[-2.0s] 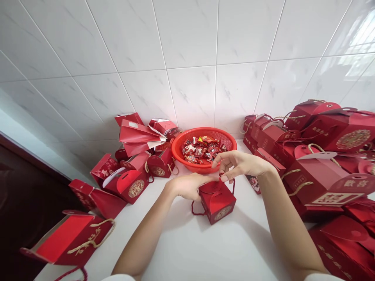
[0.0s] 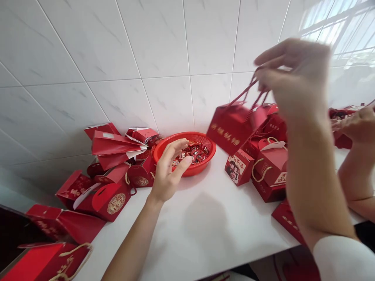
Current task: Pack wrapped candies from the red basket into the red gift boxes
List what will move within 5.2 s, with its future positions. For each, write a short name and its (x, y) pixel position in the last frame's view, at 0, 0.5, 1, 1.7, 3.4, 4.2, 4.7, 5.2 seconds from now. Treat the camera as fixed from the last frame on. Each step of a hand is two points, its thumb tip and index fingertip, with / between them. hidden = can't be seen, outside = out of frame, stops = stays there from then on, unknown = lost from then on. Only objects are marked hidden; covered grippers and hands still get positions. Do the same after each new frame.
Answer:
small red gift box with dark red cord handles: (232, 129) (313, 132) (288, 131) (259, 129) stops
small red gift box with white interior and tan rope handles: (141, 173) (141, 173) hidden hidden (177, 197) (170, 196) (185, 198) (197, 193)
left hand: (190, 158)/(188, 143) (181, 153)/(181, 151) (179, 152)/(179, 151) (183, 163)/(184, 161) (172, 193)/(183, 180) (165, 174)/(154, 181) (173, 183)/(167, 188) (184, 198)/(184, 184)
right hand: (259, 78)/(252, 69) (318, 92)/(317, 87) unknown

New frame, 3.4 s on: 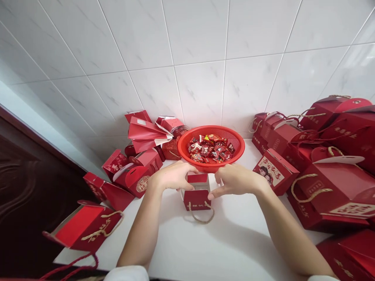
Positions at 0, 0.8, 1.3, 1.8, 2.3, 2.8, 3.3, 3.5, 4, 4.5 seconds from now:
small red gift box with white interior and tan rope handles: (197, 194) (189, 191) (203, 195) (217, 194) (219, 192) (219, 188) stops
left hand: (192, 189)/(204, 177) (187, 167)/(176, 172) (193, 177)/(187, 181) (204, 197)/(204, 180) (203, 183)/(199, 176) (207, 164)/(208, 160) (207, 167)/(210, 163) (209, 168)/(212, 165) (208, 168)/(210, 169) (211, 166)/(212, 171)
right hand: (203, 198)/(226, 193) (193, 200)/(209, 191) (214, 195)/(217, 180) (230, 191)/(226, 176) (232, 165)/(227, 159) (218, 141)/(216, 142) (216, 144)/(214, 145) (216, 143)/(215, 144) stops

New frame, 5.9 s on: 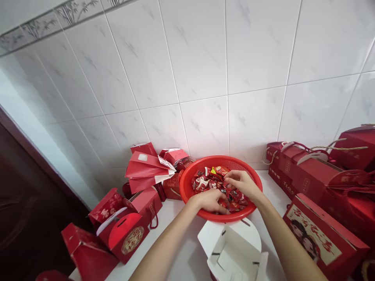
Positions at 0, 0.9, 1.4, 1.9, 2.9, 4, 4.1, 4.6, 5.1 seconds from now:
small bunch of red and dark wrapped candies: hidden (228, 179) (227, 177) (229, 181) (240, 174) stops
left hand: (225, 214)/(227, 212) (226, 191)/(226, 179) (227, 181)/(224, 187) (231, 187)/(223, 194) (226, 194)/(229, 193) (223, 199)/(219, 185) (223, 200)/(221, 188) (229, 203)/(231, 193) (229, 200)/(228, 197)
right hand: (223, 180)/(224, 181) (229, 183)/(227, 176) (225, 173)/(223, 177) (225, 178)/(231, 180) (236, 167)/(241, 169) stops

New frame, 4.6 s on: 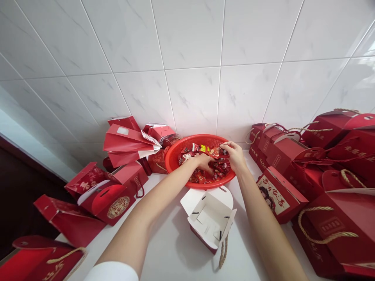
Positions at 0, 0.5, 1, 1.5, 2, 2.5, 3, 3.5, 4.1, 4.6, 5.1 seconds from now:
left hand: (211, 176)/(214, 167) (211, 173)/(210, 171) (216, 181)/(225, 173) (208, 156)/(214, 154) (211, 154)/(214, 146) (212, 151)/(216, 145) (205, 151)/(207, 146) (214, 153)/(214, 152) (214, 140)/(213, 148) (212, 149)/(212, 149) (216, 177)/(220, 173)

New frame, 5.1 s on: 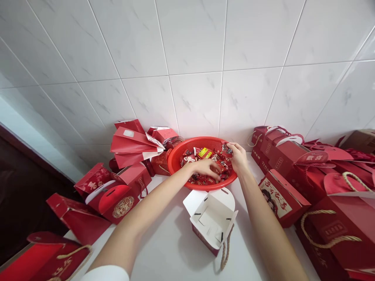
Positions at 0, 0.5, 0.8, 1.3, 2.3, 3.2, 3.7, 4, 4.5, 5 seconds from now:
left hand: (218, 178)/(222, 175) (208, 172)/(212, 170) (207, 166)/(211, 167) (207, 152)/(214, 149) (212, 147)/(215, 144) (202, 184)/(204, 182) (206, 156)/(208, 150) (192, 158)/(191, 157) (196, 174)/(205, 161) (190, 171)/(195, 164)

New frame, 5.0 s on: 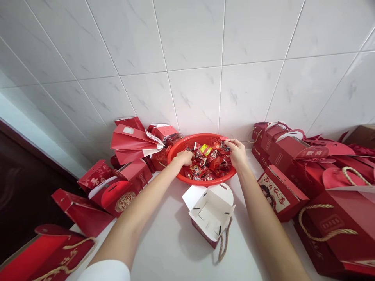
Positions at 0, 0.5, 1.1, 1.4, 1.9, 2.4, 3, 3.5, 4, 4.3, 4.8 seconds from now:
small bunch of red and dark wrapped candies: (225, 144) (225, 144) (225, 144) (225, 144) (224, 143) (220, 142) (209, 155) (217, 148) (221, 147) (223, 148) (219, 188)
left hand: (190, 167)/(195, 160) (192, 171)/(196, 161) (195, 166)/(192, 163) (202, 170)/(195, 165) (202, 162)/(196, 163) (205, 175)/(199, 177) (194, 170)/(194, 166) (201, 178)/(206, 170) unknown
right hand: (224, 142)/(226, 142) (224, 142)/(226, 142) (224, 142)/(226, 142) (224, 141)/(226, 142) (223, 140)/(225, 141) (219, 141)/(222, 141) (213, 158)/(215, 157) (221, 152)/(221, 151) (226, 151)/(224, 151) (228, 152)/(226, 152) (214, 182)/(214, 185)

